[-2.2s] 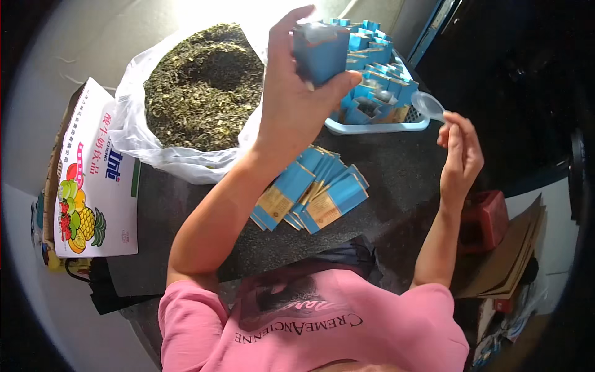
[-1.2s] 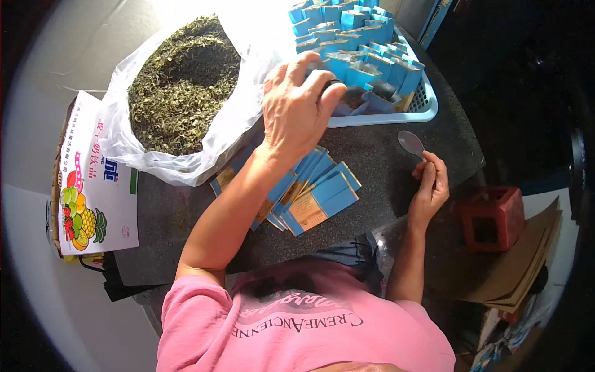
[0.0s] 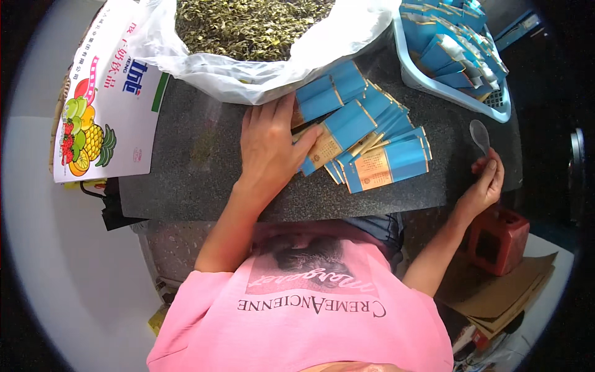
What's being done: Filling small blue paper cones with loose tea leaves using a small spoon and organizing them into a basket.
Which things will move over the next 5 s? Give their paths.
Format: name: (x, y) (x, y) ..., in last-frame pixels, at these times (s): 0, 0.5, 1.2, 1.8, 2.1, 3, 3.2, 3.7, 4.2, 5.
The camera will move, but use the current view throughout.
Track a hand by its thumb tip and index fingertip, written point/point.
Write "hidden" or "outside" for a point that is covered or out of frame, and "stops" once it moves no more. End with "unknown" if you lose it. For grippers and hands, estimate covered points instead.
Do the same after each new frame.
small clear plastic spoon: (483, 146) (495, 159) (348, 169) (300, 40) outside outside outside outside outside outside
blue and gold paper pouch: (337, 136) (298, 136) (298, 164) (233, 62) (233, 3) outside stops
left hand: (314, 127)/(291, 89) (309, 162)/(287, 115) (312, 198)/(286, 134) (265, 89)/(233, 42) (265, 19)/outside outside stops
right hand: (493, 161)/(490, 148) (503, 181)/(502, 165) (384, 163)/(359, 164) outside/(312, 23) outside outside outside outside outside outside

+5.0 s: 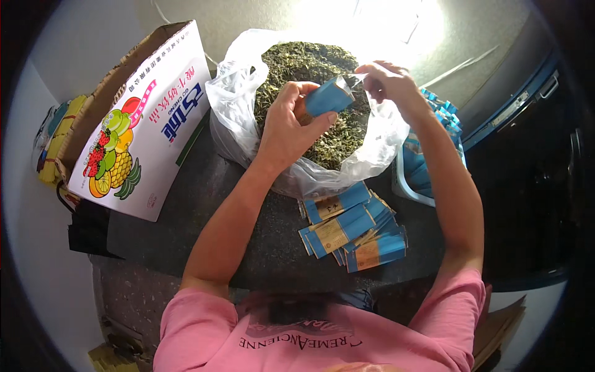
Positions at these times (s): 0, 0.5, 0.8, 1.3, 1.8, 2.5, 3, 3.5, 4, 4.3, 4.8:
small clear plastic spoon: (355, 78) (351, 87) (370, 70) (369, 71) (368, 72) (437, 128) (458, 232) (445, 230) (443, 229) stops
blue and gold paper pouch: (324, 100) (325, 100) (323, 99) (323, 99) (323, 97) (310, 78) (442, 161) (427, 173) stops
left hand: (335, 120)/(318, 96) (334, 118)/(316, 94) (329, 115)/(314, 94) (330, 117)/(314, 93) (331, 114)/(313, 91) (324, 86)/(297, 34) (446, 172)/(446, 149) (422, 183)/(428, 157) (427, 196)/(442, 161) (461, 212)/(467, 203) (431, 187)/(443, 175)
right hand: (364, 67)/(357, 74) (361, 78)/(351, 84) (392, 72)/(380, 67) (335, 87)/(332, 95) (388, 58)/(378, 67) (455, 144)/(444, 131) (461, 246)/(460, 236) (447, 244)/(446, 235) stops

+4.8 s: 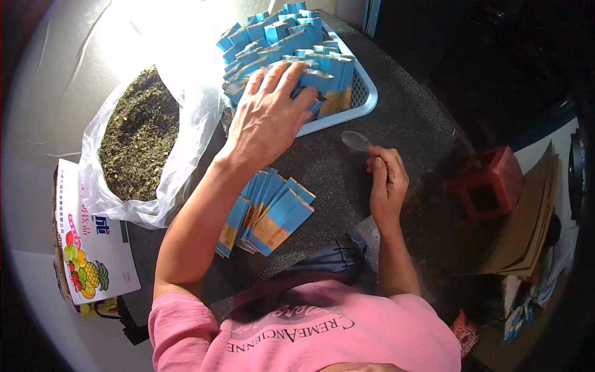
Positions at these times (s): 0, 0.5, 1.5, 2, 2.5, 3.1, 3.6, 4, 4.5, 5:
small clear plastic spoon: (363, 145) (363, 146) (365, 146) (347, 135) (329, 128) (288, 114) (117, 174) (135, 90) (140, 86) (144, 83)
blue and gold paper pouch: hidden (281, 221) (281, 221) (291, 214) (253, 231) (165, 230) (128, 191) (114, 143) (130, 131) (127, 130)
light blue plastic basket of pouches: (297, 71) (297, 71) (297, 71) (297, 71) (290, 72) (297, 93) stops
left hand: (305, 111)/(308, 88) (329, 100)/(349, 89) (307, 63)/(323, 26) (299, 235)/(274, 199) (270, 251)/(240, 205) (193, 254)/(144, 205) (150, 200)/(113, 172) (125, 150)/(115, 138) (144, 142)/(125, 130) (139, 139)/(126, 127)
right hand: (378, 158)/(371, 149) (378, 159)/(370, 150) (380, 157)/(370, 150) (360, 152)/(355, 135) (329, 102)/(328, 103) (313, 95)/(296, 99) (108, 154)/(119, 166) (133, 63)/(139, 76) (159, 111)/(167, 108) (139, 72)/(144, 78)

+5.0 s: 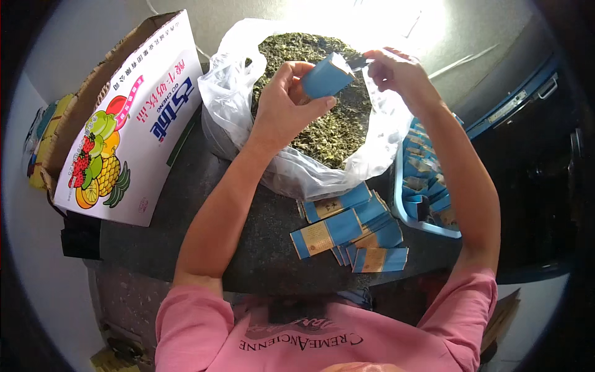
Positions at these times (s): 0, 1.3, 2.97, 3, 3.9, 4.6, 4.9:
blue and gold paper pouch: (324, 79) (326, 80) (324, 81) (325, 81) (322, 73) (424, 101) (487, 211)
left hand: (332, 101)/(314, 73) (332, 102)/(314, 73) (332, 104)/(315, 75) (332, 103)/(315, 75) (328, 93)/(312, 75) (305, 70)/(315, 65) (304, 77)/(308, 68)
right hand: (373, 52)/(366, 59) (334, 80)/(334, 91) (357, 67)/(350, 76) (362, 64)/(354, 73) (386, 45)/(371, 38) (468, 99)/(463, 97) (506, 221)/(506, 212)

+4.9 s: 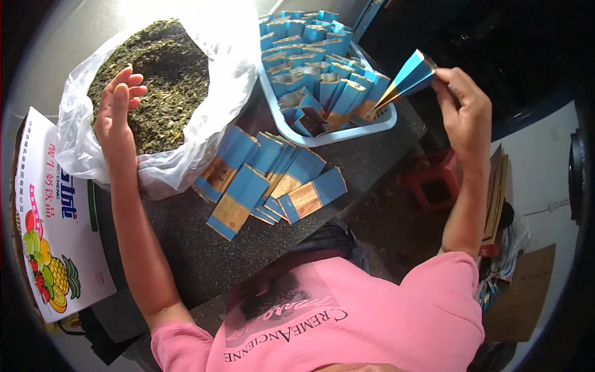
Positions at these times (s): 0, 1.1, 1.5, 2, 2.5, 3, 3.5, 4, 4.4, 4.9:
small clear plastic spoon: hidden (377, 212) (391, 97) (265, 32) (172, 15) (164, 51) (173, 41) (197, 83) (190, 34) (158, 37)
blue and gold paper pouch: (405, 80) (367, 111) hidden hidden hidden hidden hidden hidden hidden hidden
blue and gold paper pouch: (312, 195) (323, 181) (245, 71) (148, 70) (151, 72) (156, 78) (150, 77) (154, 77) (153, 75) (155, 71)
left hand: (121, 83)/(130, 69) (133, 82)/(135, 69) (136, 79)/(139, 66) (171, 88)/(138, 62) (173, 90)/(141, 60) (174, 92)/(151, 66) (165, 91)/(147, 71) (166, 93)/(148, 71) (167, 89)/(150, 69) (168, 85)/(153, 68)
right hand: (437, 80)/(431, 69) (350, 191)/(353, 189) (322, 53)/(319, 38) (151, 47)/(171, 52) outside (139, 31)/(164, 48) (166, 4)/(178, 32) (179, 81)/(171, 76) (185, 3)/(194, 22) (151, 31)/(167, 28)

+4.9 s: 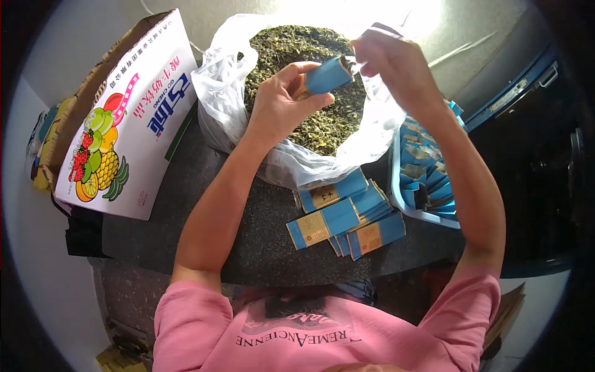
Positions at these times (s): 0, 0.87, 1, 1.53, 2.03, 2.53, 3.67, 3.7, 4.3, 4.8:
small clear plastic spoon: (354, 59) (359, 60) (360, 60) (363, 61) (370, 61) hidden hidden hidden hidden hidden
blue and gold paper pouch: (324, 78) (320, 77) (320, 76) (322, 77) (321, 78) (321, 77) (320, 74) (318, 74) (393, 80) (493, 206)
left hand: (330, 98)/(320, 73) (330, 98)/(318, 71) (328, 98)/(317, 71) (330, 98)/(321, 71) (328, 99)/(317, 73) (327, 99)/(316, 71) (328, 95)/(315, 69) (327, 94)/(314, 69) (304, 69)/(308, 60) (302, 75)/(303, 67)
right hand: (355, 51)/(362, 55) (326, 65)/(323, 77) (346, 50)/(342, 64) (370, 34)/(368, 51) (376, 53)/(373, 54) (336, 66)/(331, 70) (372, 41)/(362, 32) (370, 45)/(361, 35) (446, 76)/(439, 68) (506, 220)/(506, 214)

